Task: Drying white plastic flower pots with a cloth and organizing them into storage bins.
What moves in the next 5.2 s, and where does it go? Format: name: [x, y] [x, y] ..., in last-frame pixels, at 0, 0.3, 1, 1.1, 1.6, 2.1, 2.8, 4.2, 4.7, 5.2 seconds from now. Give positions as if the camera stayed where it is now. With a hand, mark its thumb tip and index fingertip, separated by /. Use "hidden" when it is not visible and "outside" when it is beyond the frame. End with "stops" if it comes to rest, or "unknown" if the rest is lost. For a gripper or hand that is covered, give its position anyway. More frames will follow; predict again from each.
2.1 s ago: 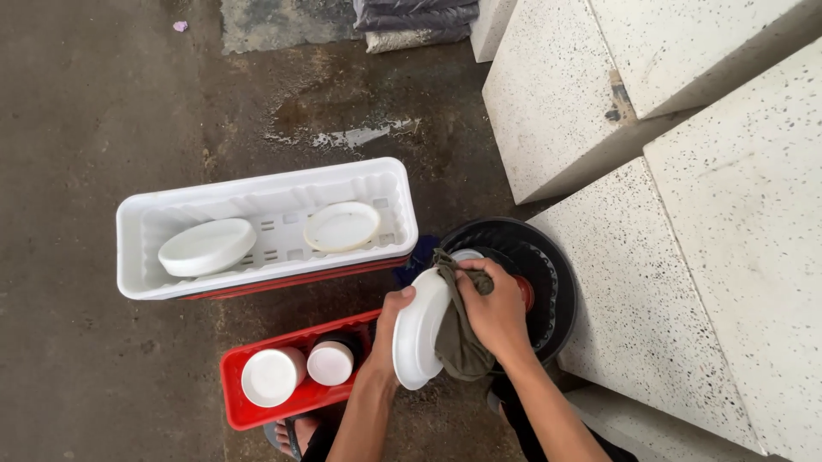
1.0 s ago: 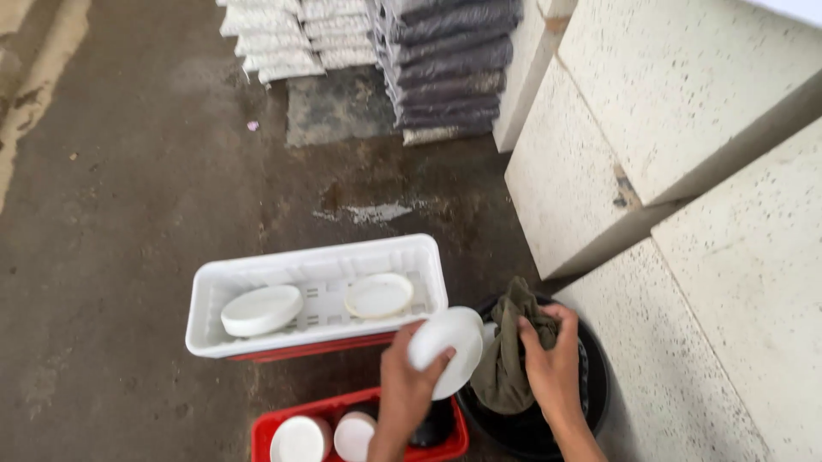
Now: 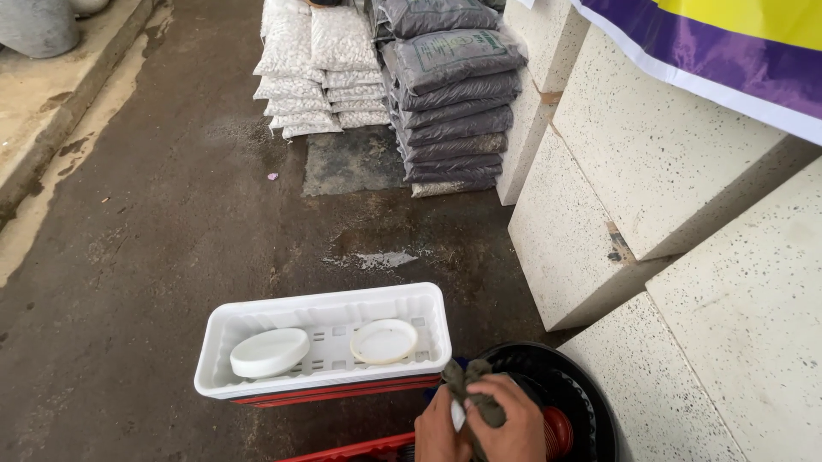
olive green cloth: [475, 400] [505, 403] [476, 401] [490, 410] [467, 396] [462, 395] [492, 397] [511, 391] [532, 388] [495, 390]
white plastic pot saucer: [457, 413] [476, 403] [449, 382] [460, 391] [452, 405] [444, 419] [414, 381] [456, 421] [466, 411] [450, 410]
left hand: [470, 407]/[465, 394] [487, 406]/[482, 389] [456, 398]/[446, 371] [466, 401]/[457, 377] [463, 420]/[467, 383] [458, 416]/[456, 396] [371, 378]/[385, 361] [418, 368]/[411, 404] [419, 375]/[438, 363] [438, 388]/[442, 352]
right hand: [470, 405]/[469, 392] [499, 383]/[498, 374] [467, 401]/[466, 383] [489, 383]/[484, 369] [468, 400]/[467, 375] [469, 392]/[468, 369] [501, 375]/[502, 355] [503, 406]/[503, 394] [527, 393]/[513, 385] [480, 400]/[499, 379]

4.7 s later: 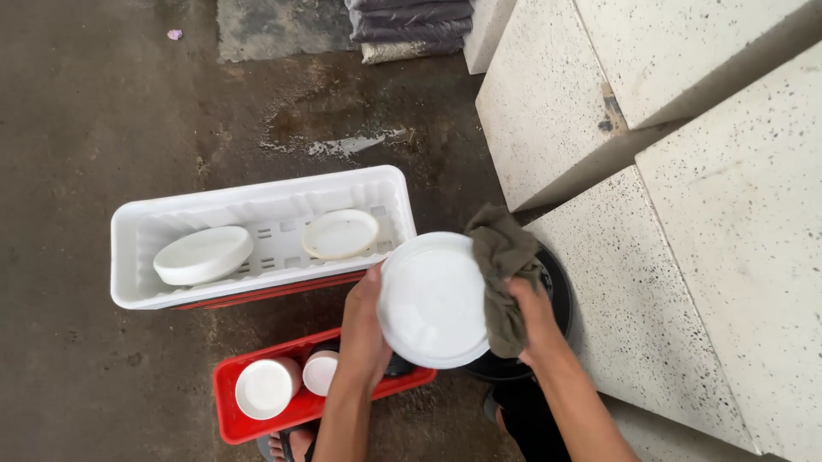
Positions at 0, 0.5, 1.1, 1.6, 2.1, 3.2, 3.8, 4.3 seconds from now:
olive green cloth: [505, 272] [467, 277] [463, 278] [463, 270] [431, 305] [421, 330] [448, 295] [434, 373]
white plastic pot saucer: [435, 300] [418, 304] [377, 305] [427, 259] [410, 307] [412, 303] [421, 315] [408, 317]
left hand: [383, 269]/[403, 253] [406, 283]/[408, 242] [324, 274]/[351, 241] [359, 267]/[340, 244] [394, 277]/[433, 269] [410, 312]/[411, 262] [433, 325]/[433, 264] [420, 324]/[419, 270]
right hand: [500, 277]/[484, 270] [451, 289]/[471, 266] [452, 284]/[444, 268] [435, 302]/[446, 269] [427, 301]/[422, 282] [408, 337]/[411, 333] [434, 292]/[441, 281] [408, 342]/[404, 345]

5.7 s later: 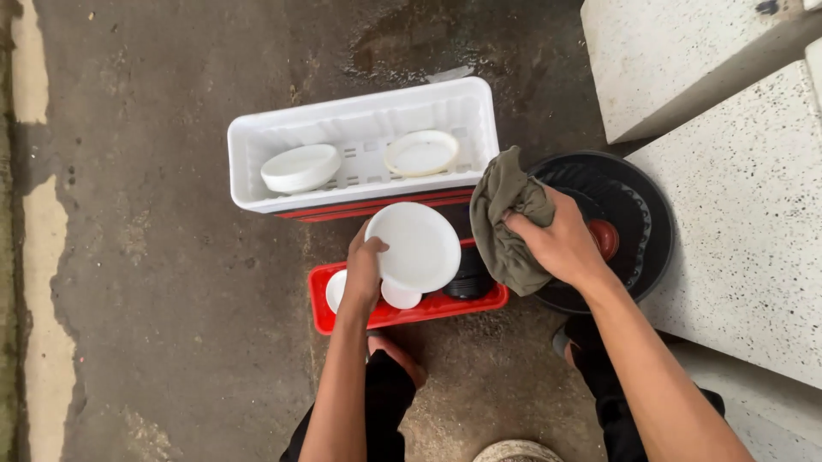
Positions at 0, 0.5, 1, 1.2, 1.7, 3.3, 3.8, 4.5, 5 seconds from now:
olive green cloth: [509, 221] [484, 199] [490, 168] [509, 164] [643, 175] [668, 190] [610, 266] [524, 379] [541, 387]
white plastic pot saucer: [412, 246] [327, 194] [429, 145] stops
white plastic pot saucer: hidden hidden hidden hidden [542, 211] hidden hidden [515, 361] [516, 412]
left hand: [389, 247]/[385, 207] [301, 213]/[279, 200] [396, 151]/[376, 158] [396, 155]/[386, 147] [539, 224]/[529, 224] unknown
right hand: [502, 214]/[500, 214] [488, 178]/[483, 173] [499, 146]/[485, 148] [526, 143]/[512, 142] [665, 151]/[647, 150] [704, 171]/[694, 188] unknown

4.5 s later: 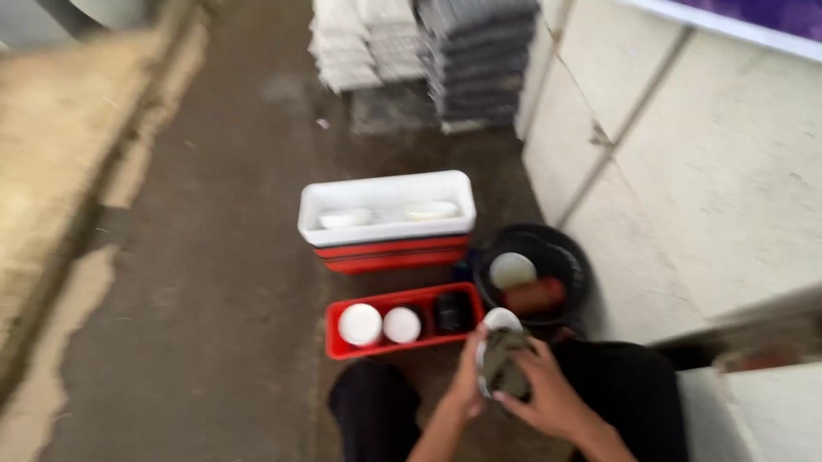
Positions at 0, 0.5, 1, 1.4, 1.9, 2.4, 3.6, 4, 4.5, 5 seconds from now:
olive green cloth: [505, 362] [519, 381] [502, 400] [501, 374] [503, 411] [514, 375] [532, 439] [592, 383] [550, 395] [528, 434]
white plastic pot saucer: [497, 341] [502, 387] [504, 388] [487, 388] [508, 388] [495, 391] [507, 375] [501, 390] [509, 409] [490, 389]
left hand: [487, 350]/[512, 361] [501, 365]/[509, 362] [493, 362]/[518, 379] [475, 367]/[501, 370] [478, 364]/[514, 383] [484, 374]/[513, 375] [508, 373]/[506, 340] [460, 372]/[501, 359] [491, 381]/[500, 395] [453, 358]/[488, 353]
right hand: [503, 419]/[504, 371] [511, 384]/[510, 370] [495, 410]/[497, 394] [494, 373]/[511, 371] [491, 406]/[498, 397] [516, 366]/[522, 355] [523, 419]/[508, 418] [580, 368]/[566, 362] [540, 400]/[550, 377] [507, 454]/[535, 452]

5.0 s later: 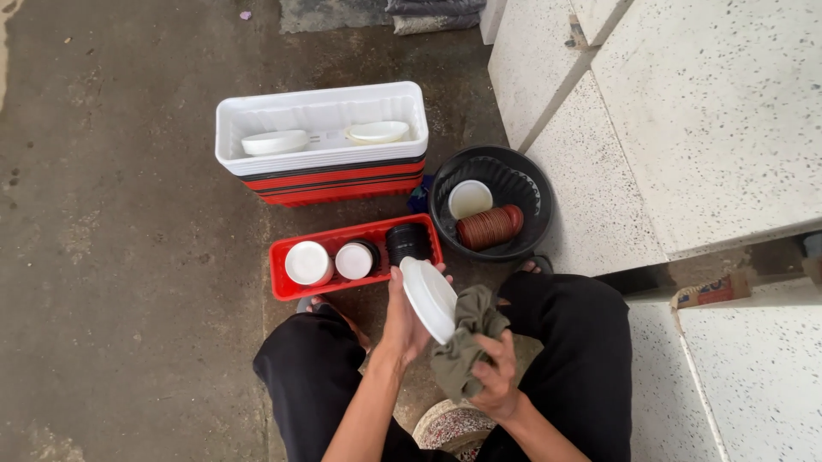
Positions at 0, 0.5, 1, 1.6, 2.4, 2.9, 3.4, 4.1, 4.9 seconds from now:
olive green cloth: [466, 343] [444, 337] [472, 284] [462, 281] [469, 310] [468, 312] [473, 302] [477, 307] [442, 288]
white plastic pot saucer: [430, 299] [455, 287] [432, 301] [428, 303] [433, 307] [436, 309] [438, 315] [428, 312] [425, 300]
left hand: [389, 271]/[430, 260] [432, 279]/[463, 299] [418, 283]/[459, 270] [406, 269]/[456, 275] [428, 269]/[468, 280] [436, 280]/[458, 286] [444, 295]/[456, 285] [410, 283]/[462, 283] [406, 278]/[448, 288]
right hand: [445, 359]/[471, 362] [441, 334]/[450, 309] [471, 273]/[471, 272] [466, 282]/[464, 254] [469, 307]/[445, 254] [461, 308]/[446, 268] [462, 303]/[447, 280] [470, 274]/[468, 278] [433, 281]/[426, 275]

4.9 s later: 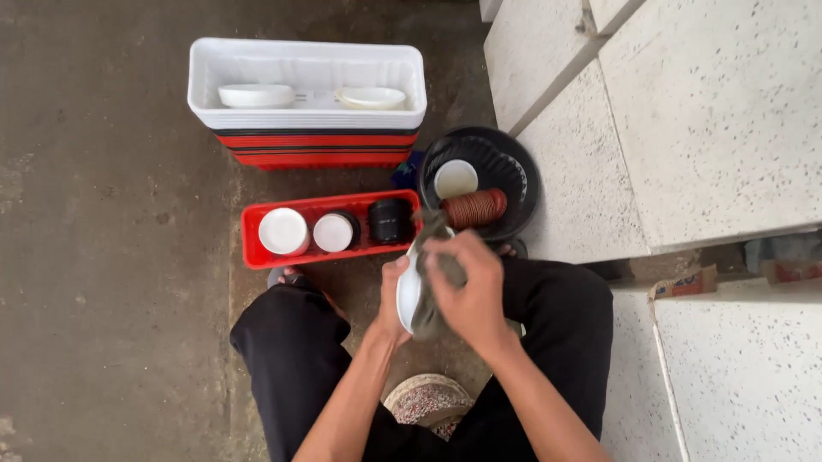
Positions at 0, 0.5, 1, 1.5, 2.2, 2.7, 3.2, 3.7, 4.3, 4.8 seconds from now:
olive green cloth: [437, 272] [441, 274] [422, 298] [413, 289] [425, 319] [423, 317] [436, 301] [444, 273] [459, 267] [455, 357]
white plastic pot saucer: [415, 285] [412, 295] [415, 272] [417, 267] [394, 277] [396, 283] [403, 289] [416, 294] [393, 326] [381, 312]
left hand: [397, 261]/[437, 273] [391, 268]/[431, 276] [401, 263]/[407, 288] [388, 240]/[413, 265] [357, 277]/[407, 233] [360, 265]/[410, 241] [362, 263]/[398, 263] [382, 272]/[425, 254] [366, 256]/[400, 234] [363, 242]/[395, 239]
right hand: [428, 265]/[421, 258] [439, 250]/[434, 242] [404, 333]/[396, 316] [402, 309]/[390, 295] [439, 312]/[441, 301] [419, 313]/[414, 294] [427, 291]/[423, 284] [430, 279]/[432, 273] [491, 241]/[491, 229] [451, 316]/[444, 297]

